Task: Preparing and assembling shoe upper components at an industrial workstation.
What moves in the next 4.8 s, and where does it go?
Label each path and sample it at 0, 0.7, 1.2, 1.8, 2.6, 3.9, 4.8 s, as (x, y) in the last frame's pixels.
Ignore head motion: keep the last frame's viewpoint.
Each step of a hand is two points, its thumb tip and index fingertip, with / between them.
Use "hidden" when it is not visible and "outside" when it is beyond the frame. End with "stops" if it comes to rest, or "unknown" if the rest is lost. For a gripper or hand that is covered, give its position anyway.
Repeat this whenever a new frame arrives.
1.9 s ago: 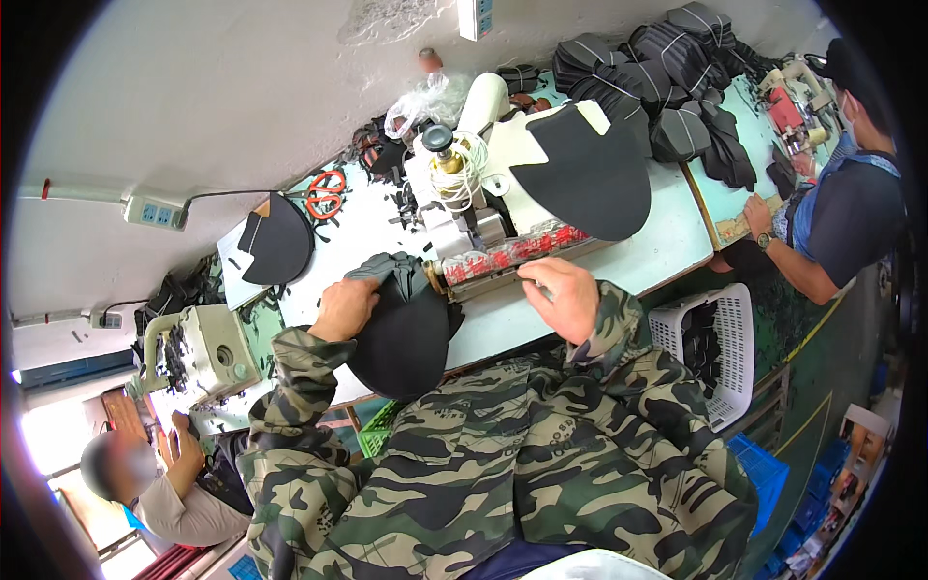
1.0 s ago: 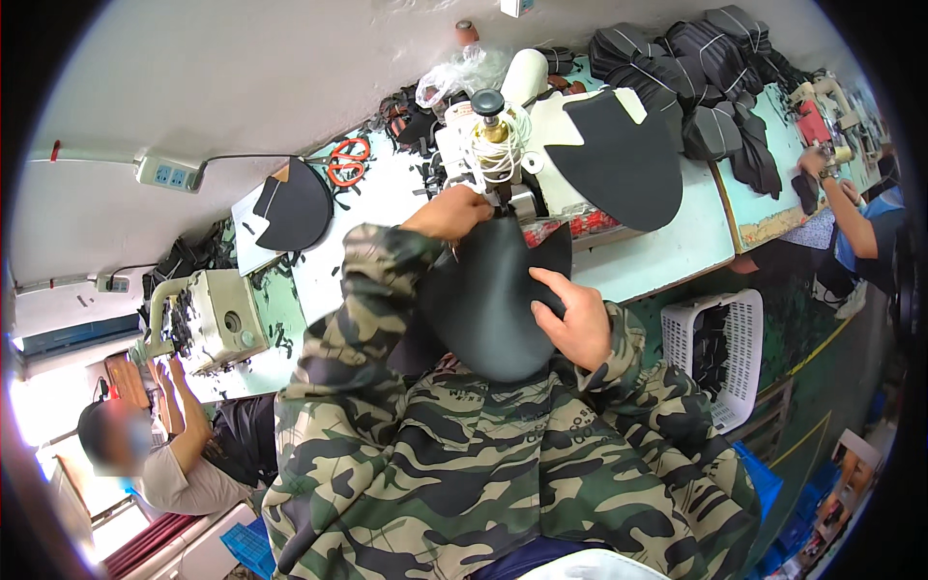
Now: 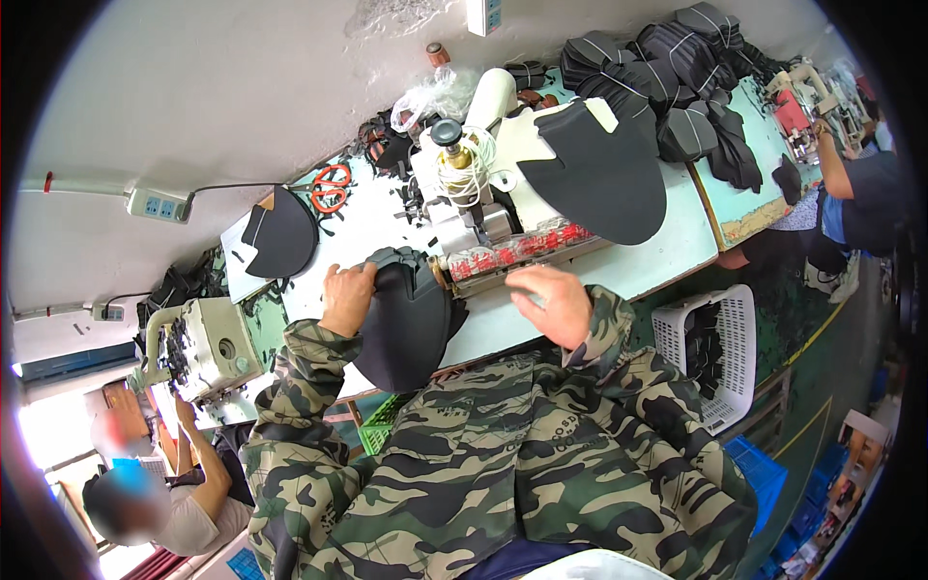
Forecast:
black leather shoe upper piece: (400, 328) (472, 321) (490, 308) (508, 297) (606, 178) (606, 178) hidden
black leather shoe upper piece: hidden hidden hidden hidden (404, 323) (509, 295) (613, 178)
left hand: (372, 284)/(369, 272) (450, 278)/(452, 271) (460, 250)/(450, 263) (430, 211)/(429, 226) (379, 277)/(371, 268) (451, 220)/(450, 233) (450, 279)/(449, 280)
right hand: (521, 292)/(518, 276) (536, 345)/(523, 329) (539, 298)/(527, 274) (550, 324)/(537, 305) (548, 304)/(542, 288) (527, 335)/(515, 316) (536, 332)/(523, 321)

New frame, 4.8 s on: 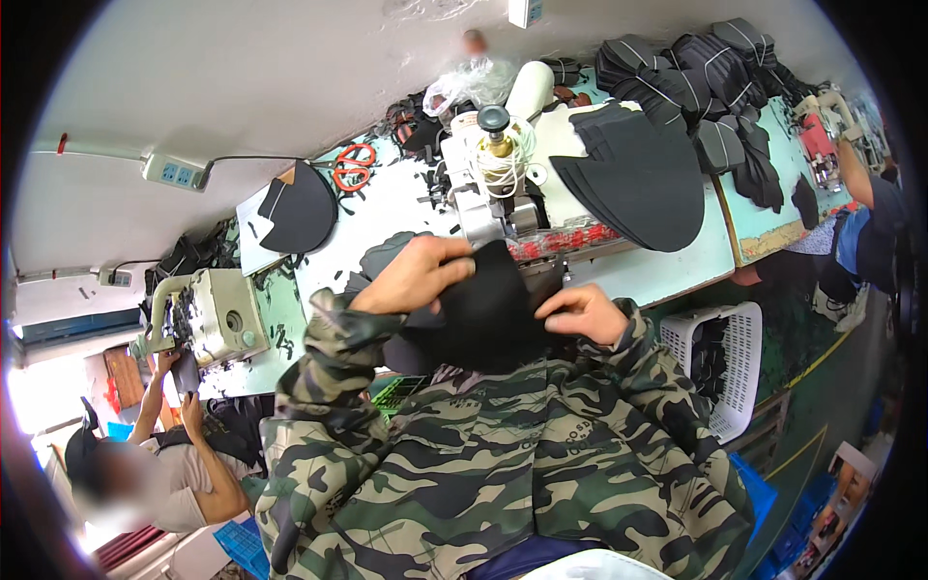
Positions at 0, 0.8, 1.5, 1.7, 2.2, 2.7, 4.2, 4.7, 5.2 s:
black leather shoe upper piece: (487, 312) (523, 298) (640, 178) (640, 184) (640, 184) (640, 184) hidden hidden hidden
black leather shoe upper piece: hidden hidden (414, 311) (421, 332) (511, 300) (530, 296) (638, 178) (638, 178) hidden
black leather shoe upper piece: hidden hidden hidden hidden hidden hidden (510, 302) (526, 292) (640, 176)
left hand: (470, 269)/(468, 270) (483, 218)/(480, 225) (387, 267)/(383, 255) (418, 294)/(415, 293) (477, 232)/(468, 238) (487, 213)/(484, 232) (474, 234)/(465, 242) (484, 214)/(482, 228) (391, 271)/(386, 253)
right hand: (550, 329)/(538, 317) (524, 356)/(514, 336) (612, 247)/(613, 220) (578, 299)/(571, 285) (552, 297)/(542, 274) (546, 347)/(531, 326) (551, 295)/(548, 264) (537, 344)/(527, 324) (642, 249)/(633, 237)

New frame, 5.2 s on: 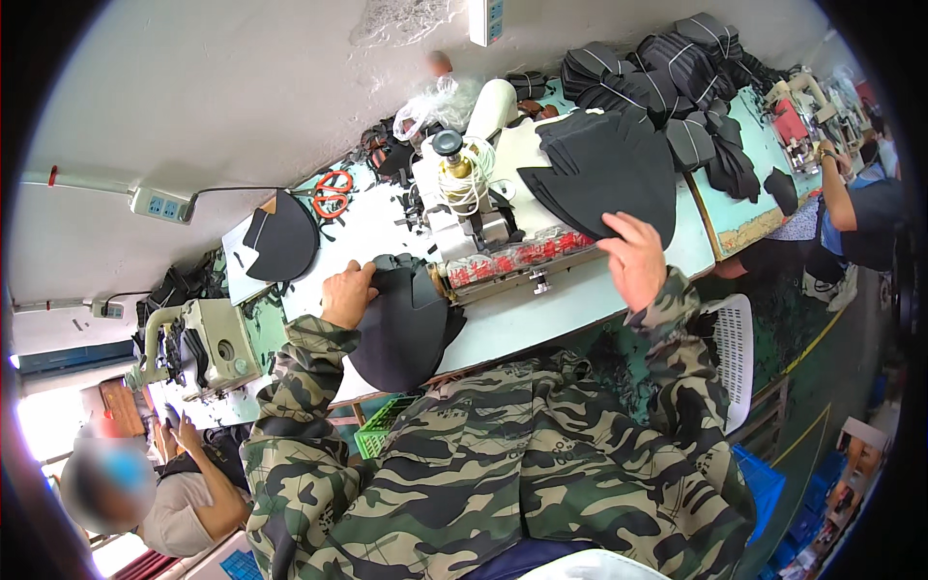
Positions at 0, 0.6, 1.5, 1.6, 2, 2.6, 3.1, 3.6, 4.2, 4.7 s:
black leather shoe upper piece: (400, 329) (419, 350) (487, 313) (485, 314) (495, 313) (611, 176) (610, 185) stops
black leather shoe upper piece: hidden hidden hidden hidden hidden (397, 330) (398, 326) (400, 352) (486, 315) (507, 301)
left hand: (374, 294)/(367, 277) (416, 307)/(412, 297) (448, 266)/(442, 269) (449, 256)/(442, 258) (466, 233)/(463, 232) (376, 293)/(371, 271) (380, 289)/(366, 262) (395, 312)/(393, 303) (453, 254)/(443, 261) (466, 237)/(462, 244)
right hand: (616, 253)/(606, 243) (502, 246)/(508, 227) (531, 316)/(528, 272) (526, 316)/(518, 283) (533, 322)/(530, 301) (640, 236)/(628, 216) (522, 224)/(524, 187) (548, 340)/(538, 323) (527, 308)/(524, 268) (512, 363)/(507, 343)

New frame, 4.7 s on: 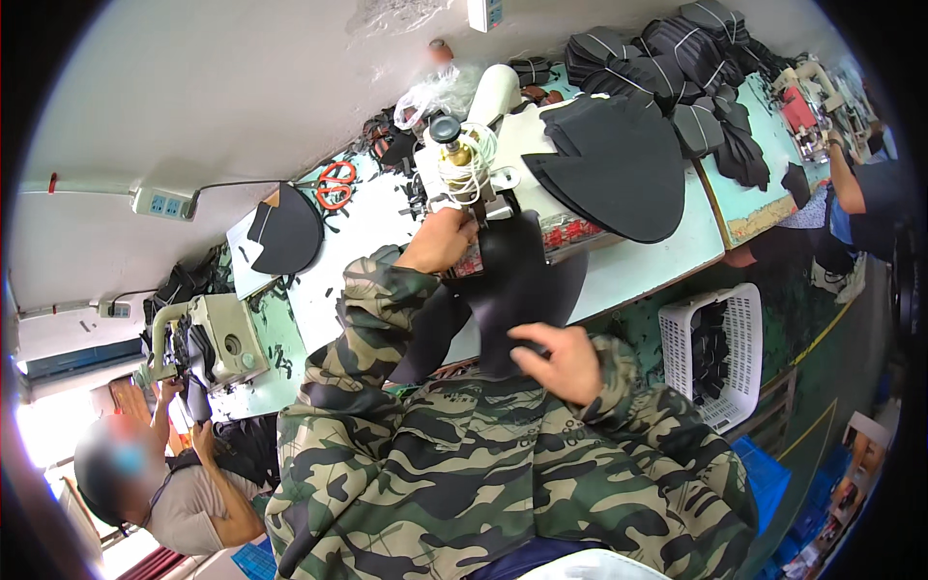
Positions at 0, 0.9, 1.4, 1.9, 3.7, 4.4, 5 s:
black leather shoe upper piece: (516, 290) (618, 174) (618, 174) (618, 174) hidden hidden hidden
black leather shoe upper piece: hidden (403, 323) (491, 313) (502, 301) (617, 189) (617, 189) hidden
black leather shoe upper piece: hidden hidden hidden hidden (485, 312) (677, 123) (621, 176)
left hand: (474, 225)/(470, 232) (381, 281)/(374, 267) (464, 257)/(459, 262) (475, 223)/(470, 224) (458, 231)/(450, 237) (374, 288)/(366, 262) (402, 294)/(399, 281)
right hand: (520, 353)/(516, 333) (586, 275)/(578, 260) (538, 308)/(526, 289) (538, 314)/(539, 291) (528, 307)/(519, 280) (713, 231)/(696, 202) (577, 284)/(571, 272)

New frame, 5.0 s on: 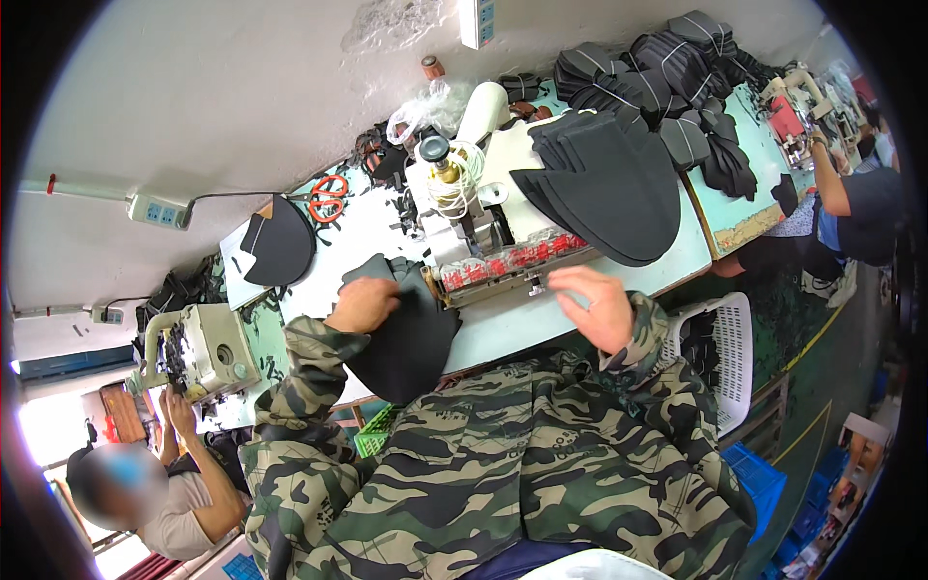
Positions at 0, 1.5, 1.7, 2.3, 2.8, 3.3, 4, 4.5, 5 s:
black leather shoe upper piece: (402, 341) (624, 185) (614, 197) (614, 197) (614, 197) (614, 197) (614, 197) hidden hidden
black leather shoe upper piece: hidden (396, 324) (393, 326) (440, 329) (470, 342) (482, 321) (679, 167) (618, 192) (618, 192)
black leather shoe upper piece: hidden hidden hidden hidden hidden hidden (392, 329) (396, 329) (475, 321)
left hand: (395, 303)/(393, 290) (378, 289)/(368, 262) (372, 292)/(361, 265) (443, 307)/(447, 307) (466, 313)/(474, 315) (454, 250)/(447, 253) (370, 292)/(359, 269) (366, 289)/(360, 274) (451, 272)/(447, 278)
right hand: (568, 296)/(561, 284) (640, 246)/(632, 232) (581, 263)/(576, 246) (535, 354)/(523, 345) (558, 335)/(554, 331) (523, 314)/(514, 294) (707, 253)/(691, 225) (593, 270)/(588, 258) (523, 324)/(511, 306)

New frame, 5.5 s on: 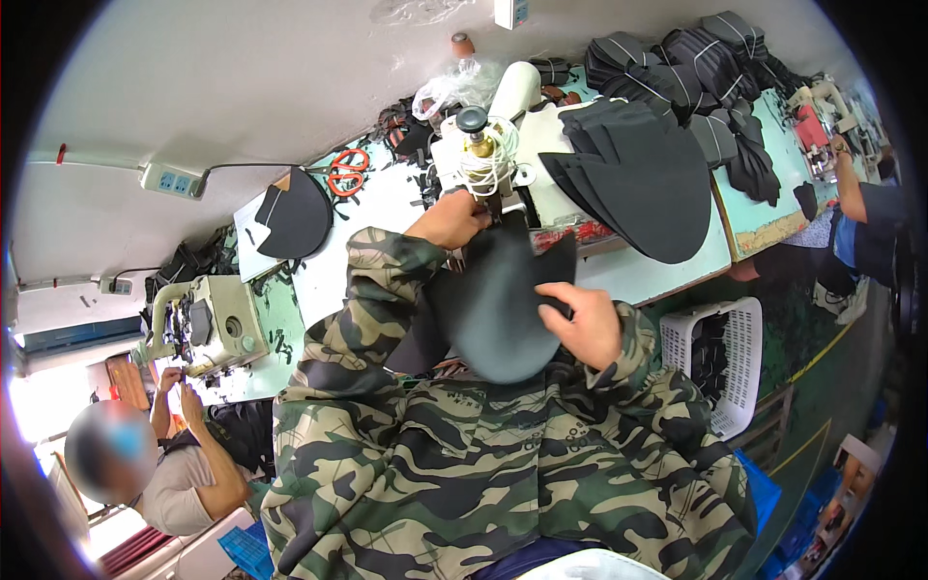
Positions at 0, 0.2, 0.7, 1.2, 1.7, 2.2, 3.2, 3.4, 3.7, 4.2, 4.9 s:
black leather shoe upper piece: (500, 302) (525, 293) (658, 187) (650, 193) (650, 193) (650, 193) hidden hidden hidden hidden hidden
black leather shoe upper piece: hidden hidden (415, 304) (419, 320) (492, 296) (502, 308) (668, 176) (659, 184) (647, 190) stops
black leather shoe upper piece: hidden hidden hidden hidden hidden hidden (416, 304) (416, 304) (413, 309) (415, 319) (505, 303)
left hand: (487, 224)/(486, 214) (489, 221)/(482, 227) (390, 271)/(382, 249) (400, 269)/(393, 262) (464, 260)/(466, 261) (479, 240)/(470, 249) (392, 269)/(382, 246) (390, 265)/(380, 251) (383, 265)/(381, 255) (397, 276)/(387, 264) (485, 231)/(475, 243)
right hand: (544, 313)/(540, 294) (527, 358)/(518, 341) (660, 254)/(652, 243) (583, 298)/(576, 286) (555, 338)/(541, 319) (544, 307)/(535, 284) (687, 250)/(677, 232) (650, 256)/(641, 240) (531, 222)/(537, 185) (525, 275)/(525, 275) (548, 317)/(544, 287)

